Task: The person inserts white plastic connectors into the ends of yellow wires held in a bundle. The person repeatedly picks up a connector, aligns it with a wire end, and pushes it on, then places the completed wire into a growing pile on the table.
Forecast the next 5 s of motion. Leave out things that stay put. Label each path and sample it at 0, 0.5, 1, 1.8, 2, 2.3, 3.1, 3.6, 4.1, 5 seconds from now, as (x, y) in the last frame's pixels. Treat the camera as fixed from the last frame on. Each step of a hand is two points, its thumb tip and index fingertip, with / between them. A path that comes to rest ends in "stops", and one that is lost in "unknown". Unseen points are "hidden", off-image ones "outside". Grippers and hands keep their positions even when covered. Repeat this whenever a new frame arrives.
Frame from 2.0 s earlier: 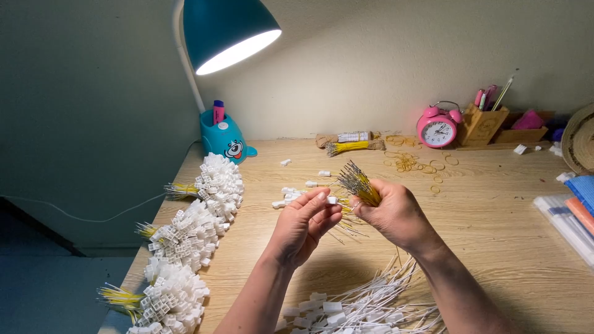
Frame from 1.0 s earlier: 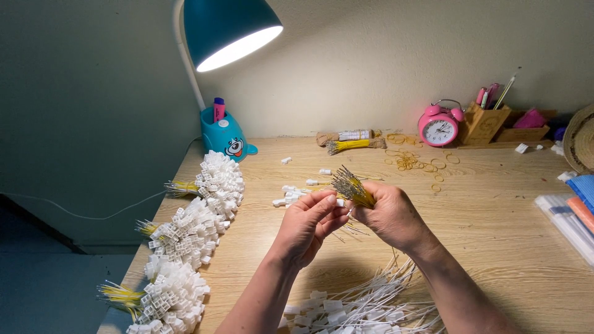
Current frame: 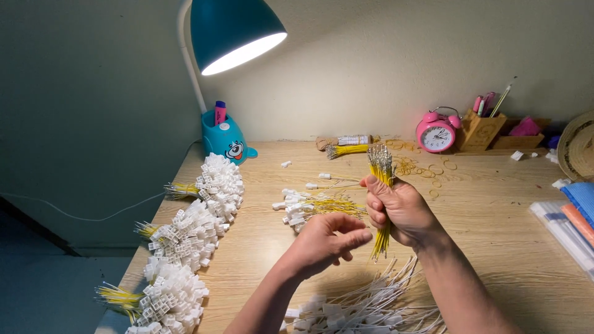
bundle of yellow wires: (382, 197) (408, 184) (391, 190) (366, 208) (365, 202) (381, 193) (383, 194) (363, 197) (360, 198) (354, 199)
single yellow wire: hidden (364, 235) (355, 193) (363, 228) hidden hidden hidden hidden hidden hidden
white connector with lead: hidden hidden hidden hidden hidden hidden (322, 228) (322, 202) (328, 206) (331, 208)
left hand: (371, 236)/(366, 235) (365, 250)/(363, 252) (352, 228)/(351, 228) (335, 200)/(334, 197) (333, 205)/(332, 203) (316, 274)/(318, 265) (320, 222)/(326, 218) (316, 189)/(327, 195) (322, 192)/(331, 199) (326, 195)/(334, 202)
right hand: (368, 178)/(362, 186) (409, 158)/(399, 165) (380, 172)/(373, 177) (337, 204)/(347, 221) (338, 204)/(344, 207) (356, 192)/(363, 201) (360, 201)/(371, 215) (348, 212)/(353, 218) (348, 214)/(352, 219) (345, 214)/(348, 217)

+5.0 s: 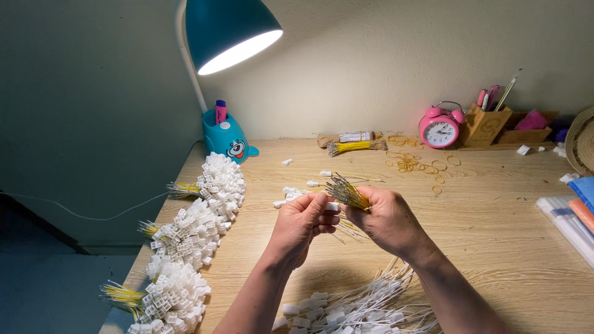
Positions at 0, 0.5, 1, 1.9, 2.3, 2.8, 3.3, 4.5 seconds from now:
bundle of yellow wires: (355, 197) (353, 198) (403, 195) (372, 205) (372, 206) (379, 200) (382, 201) (364, 191)
white connector with lead: (331, 206) (329, 207) (301, 198) hidden hidden hidden hidden hidden
white connector with lead: hidden hidden hidden hidden hidden (322, 296) (329, 292) (322, 198)
left hand: (326, 193)/(334, 199) (326, 192)/(330, 197) (306, 179)/(294, 176) (331, 191)/(334, 198) (329, 200)/(329, 205) (317, 299)/(322, 292) (332, 298)/(335, 286) (318, 198)/(324, 191)
right hand: (345, 212)/(348, 215) (338, 208)/(333, 211) (376, 188)/(385, 197) (347, 199)/(352, 203) (343, 202)/(352, 206) (353, 194)/(359, 203) (358, 198)/(366, 203) (352, 198)/(352, 203)

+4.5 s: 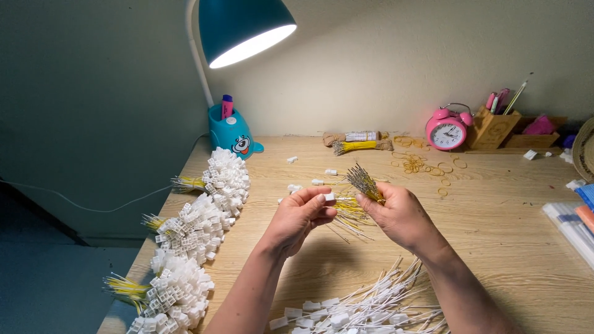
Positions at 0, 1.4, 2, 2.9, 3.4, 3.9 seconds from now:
bundle of yellow wires: (371, 190) (371, 192) (363, 195) (380, 195) (376, 197) (374, 205)
white connector with lead: (329, 197) (337, 202) (338, 204) (319, 196) hidden hidden
left hand: (324, 196)/(330, 189) (332, 202)/(339, 194) (335, 204)/(339, 196) (316, 196)/(319, 188) (350, 204)/(347, 191) (346, 198)/(349, 200)
right hand: (359, 197)/(359, 203) (360, 205)/(368, 212) (353, 206)/(359, 211) (358, 189)/(364, 208) (360, 194)/(366, 210) (346, 214)/(354, 209)

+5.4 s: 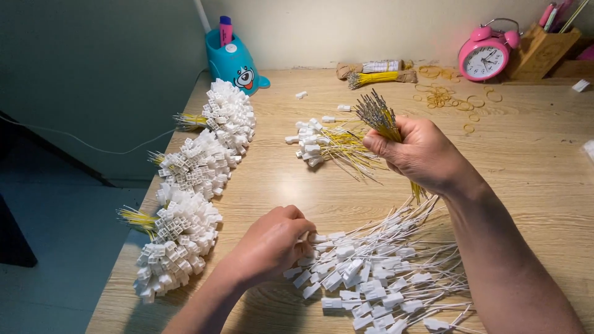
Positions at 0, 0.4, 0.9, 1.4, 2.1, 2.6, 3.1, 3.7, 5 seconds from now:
bundle of yellow wires: (394, 135) (393, 137) (387, 138) (382, 137) (375, 139) (375, 141) (376, 140) (372, 140) (420, 136)
white connector with lead: hidden (318, 241) (324, 229) (334, 181) (341, 148) (341, 149) (343, 151) (350, 150) (312, 140)
left hand: (310, 248)/(312, 241) (316, 240)/(319, 239) (320, 236)/(328, 228) (330, 190)/(339, 177) (338, 146)/(344, 134) (335, 146)/(343, 138) (338, 146)/(345, 140) (343, 148)/(347, 143) (315, 137)/(312, 115)
right hand: (367, 142)/(380, 146) (367, 140)/(379, 147) (363, 143)/(377, 149) (360, 143)/(373, 157) (358, 155)/(369, 163) (359, 163)/(367, 168) (360, 160)/(372, 166) (360, 151)/(370, 158) (395, 139)/(403, 147)

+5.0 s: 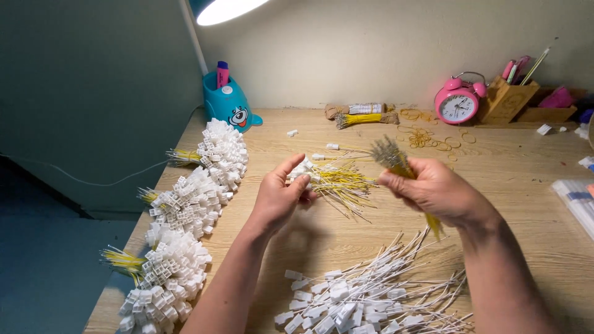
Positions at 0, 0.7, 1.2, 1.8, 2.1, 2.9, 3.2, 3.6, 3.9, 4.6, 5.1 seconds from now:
bundle of yellow wires: (406, 178) (377, 191) (376, 188) (376, 182) (390, 176) (382, 181) (379, 181) (375, 183) (373, 176) (371, 170) (367, 171)
white connector with lead: (293, 275) (293, 275) (293, 275) (293, 275) (293, 275) (298, 275) (308, 277) (312, 238) (315, 176) (330, 177) (334, 179)
left hand: (307, 176)/(304, 154) (334, 173)/(338, 181) (338, 176)/(339, 179) (334, 177)/(336, 181) (337, 251)/(334, 236) (303, 291)/(311, 283) (313, 286)/(315, 285) (304, 238)/(309, 235) (315, 183)/(318, 166) (325, 179)/(328, 167) (328, 180)/(331, 169)
right hand: (383, 180)/(390, 187) (350, 185)/(360, 196) (350, 187)/(356, 188) (351, 186)/(356, 183) (362, 176)/(366, 176) (357, 184)/(360, 185) (356, 186)/(360, 188) (352, 187)/(361, 193) (350, 182)/(360, 194) (356, 177)/(365, 189) (352, 184)/(363, 193)

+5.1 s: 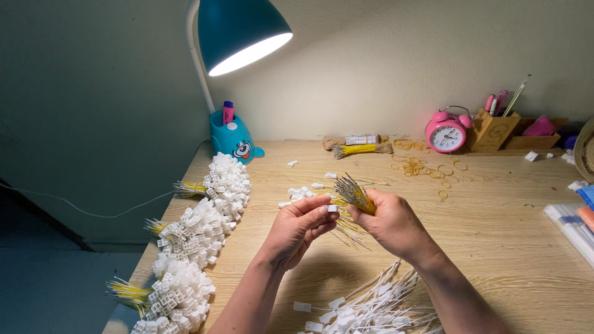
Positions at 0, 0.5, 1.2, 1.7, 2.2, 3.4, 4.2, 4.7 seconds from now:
bundle of yellow wires: (362, 200) (359, 202) (355, 204) (393, 209) (367, 227) (370, 210) (366, 210) (361, 203)
white connector with lead: (331, 209) (335, 212) (336, 214) (305, 202) hidden hidden hidden hidden
white connector with lead: (302, 306) (302, 306) (302, 306) (302, 306) (302, 306) (302, 306) (308, 233) (324, 208)
left hand: (326, 209)/(329, 199) (331, 211)/(333, 202) (333, 215)/(334, 204) (317, 208)/(310, 185) (327, 197)/(329, 202) (322, 205)/(324, 211) (303, 234)/(310, 229) (320, 206)/(328, 206)
right hand: (348, 213)/(359, 221) (347, 214)/(354, 222) (345, 210)/(347, 215) (366, 198)/(372, 215) (343, 223)/(349, 234) (345, 201)/(352, 210) (345, 206)/(349, 218) (348, 213)/(358, 225)

